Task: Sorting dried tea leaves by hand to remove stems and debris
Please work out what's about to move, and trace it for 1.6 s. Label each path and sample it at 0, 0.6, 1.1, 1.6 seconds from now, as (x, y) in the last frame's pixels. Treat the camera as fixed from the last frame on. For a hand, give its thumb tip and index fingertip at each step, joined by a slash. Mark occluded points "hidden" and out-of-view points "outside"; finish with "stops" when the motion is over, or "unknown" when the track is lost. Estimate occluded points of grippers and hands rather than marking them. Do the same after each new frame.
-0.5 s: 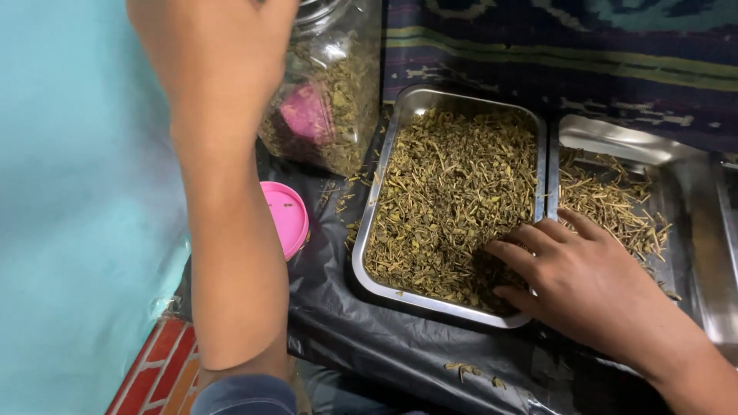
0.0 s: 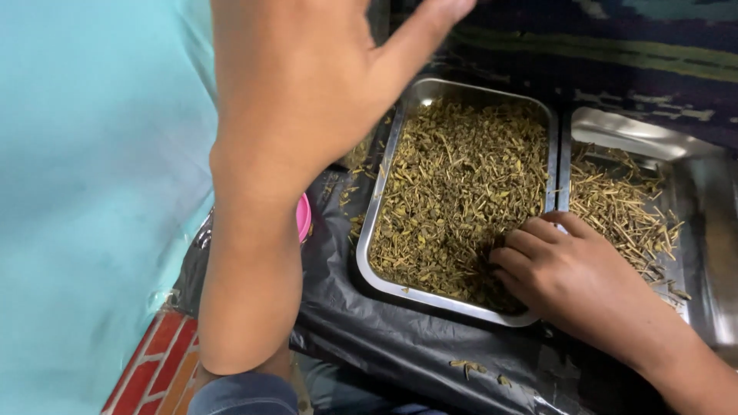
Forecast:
right hand: (494, 271)/(502, 264) (505, 267)/(504, 251) (559, 264)/(544, 251) (566, 264)/(556, 250)

